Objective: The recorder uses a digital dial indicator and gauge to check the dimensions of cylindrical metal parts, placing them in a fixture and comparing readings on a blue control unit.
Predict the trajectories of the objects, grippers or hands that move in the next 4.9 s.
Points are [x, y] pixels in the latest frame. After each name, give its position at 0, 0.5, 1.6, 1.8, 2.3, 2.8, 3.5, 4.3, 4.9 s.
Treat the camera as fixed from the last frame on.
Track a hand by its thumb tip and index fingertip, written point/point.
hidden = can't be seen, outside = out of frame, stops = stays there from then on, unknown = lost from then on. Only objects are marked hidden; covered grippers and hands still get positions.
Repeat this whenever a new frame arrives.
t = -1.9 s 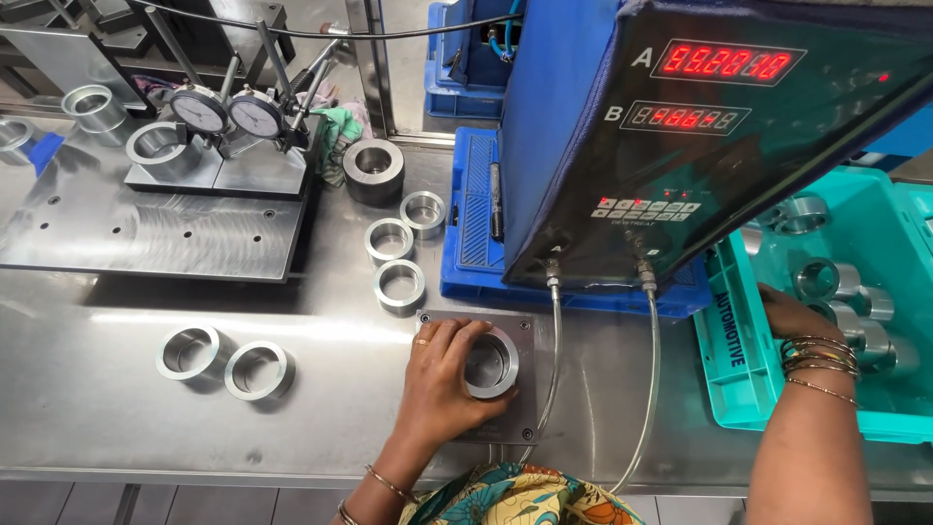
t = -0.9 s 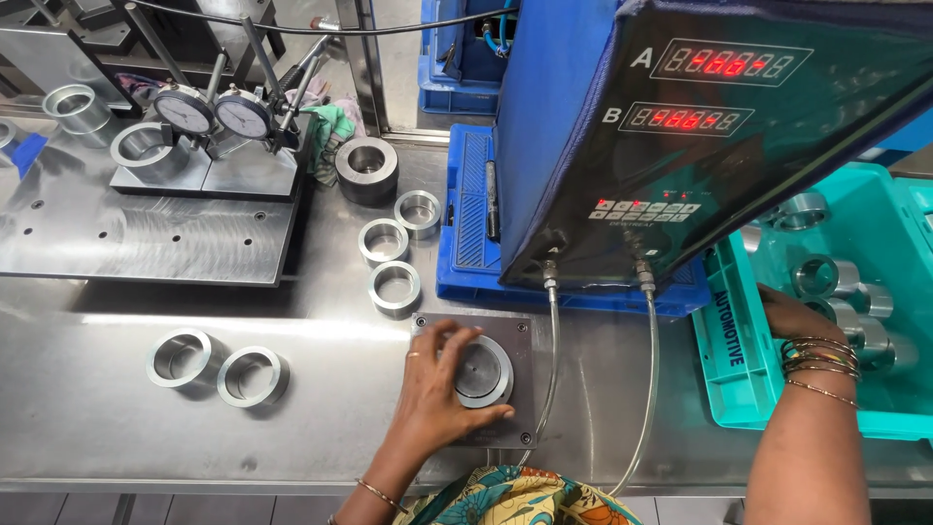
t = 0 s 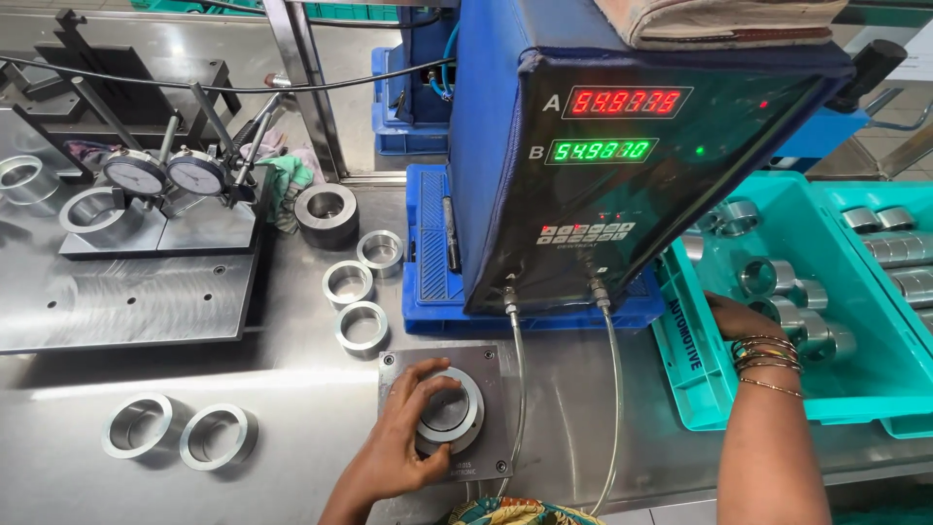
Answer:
machined steel ring: [446, 407] [446, 402] [243, 368] stops
machined steel ring: [362, 328] [362, 328] [352, 333] [340, 353] [436, 403] [443, 409] [426, 416] [429, 407] [441, 409]
left hand: [446, 453]/[455, 384] [470, 446]/[449, 365] [368, 370]/[347, 343] [373, 363]/[340, 368] [467, 424]/[430, 363] [472, 435]/[443, 369] [355, 385]/[335, 359] [395, 402]/[383, 382] [470, 434]/[442, 367]
right hand: [685, 301]/[686, 293] [685, 302]/[687, 293] [683, 306]/[687, 298] [684, 309]/[690, 297] [683, 302]/[688, 297] [686, 311]/[692, 300] [451, 458]/[396, 412] [404, 405]/[427, 372] [496, 397]/[498, 363]

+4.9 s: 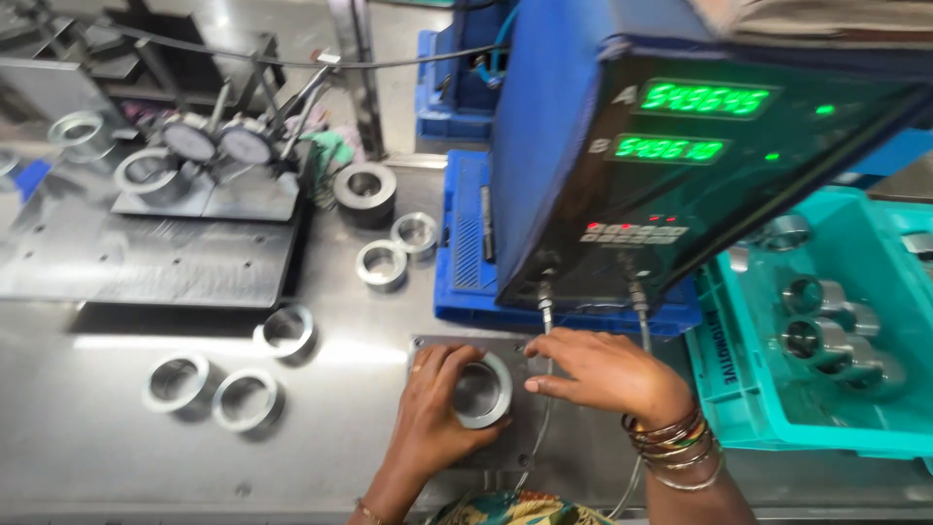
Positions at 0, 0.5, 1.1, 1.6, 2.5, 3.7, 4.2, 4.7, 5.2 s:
machined steel ring: [287, 332] [287, 332] [287, 332] [287, 332] [281, 325] [117, 320] stops
machined steel ring: [478, 391] [331, 376] [318, 364] [318, 364] [322, 359] [148, 360] stops
machined steel ring: [382, 264] [382, 264] [365, 289] [475, 387] [460, 392] [479, 383] stops
machined steel ring: [809, 340] [809, 340] [809, 340] [809, 340] [809, 340] hidden hidden hidden [785, 320]
wide machined steel ring: [178, 385] [178, 385] [178, 385] [178, 385] [174, 377] [51, 335] stops
wide machined steel ring: [248, 400] [248, 400] [248, 400] [248, 400] [237, 398] [85, 394] stops
left hand: [500, 419]/[479, 351] [367, 386]/[338, 344] [401, 297]/[366, 294] [500, 423]/[484, 350] [352, 362]/[313, 329] [485, 427]/[491, 364] [482, 434]/[488, 359] [485, 432]/[493, 357] [501, 427]/[484, 340]
right hand: [529, 386]/[532, 353] [521, 391]/[518, 357] [540, 393]/[537, 357] [567, 387]/[565, 351] [476, 440]/[433, 374] [767, 294]/[792, 280] [758, 316]/[791, 302] [797, 335]/[826, 329] [771, 320]/[813, 314]

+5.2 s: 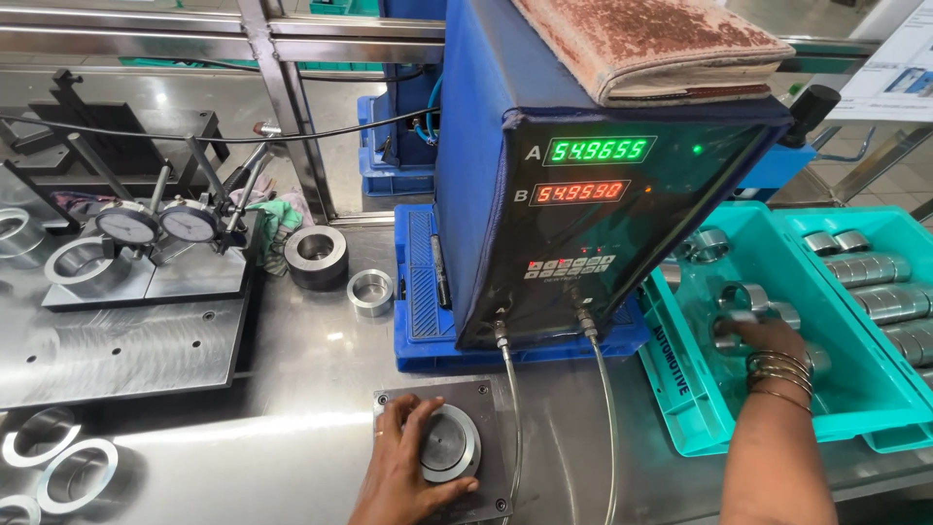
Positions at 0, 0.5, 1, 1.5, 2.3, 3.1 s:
machined steel ring: [445, 443] [440, 448] [373, 411] [345, 351] [374, 301] [377, 281]
machined steel ring: [735, 332] [779, 322] [467, 428] [430, 442] [439, 432] [447, 440]
left hand: [474, 487]/[447, 398] [462, 486]/[446, 402] [431, 441]/[387, 377] [379, 364]/[346, 342] [402, 317]/[371, 282] [482, 480]/[460, 410]
right hand: [722, 334]/[758, 324] [830, 311]/[805, 303] [458, 461]/[479, 430] [413, 482]/[430, 457] [450, 427]/[470, 411] [767, 351]/[795, 334]

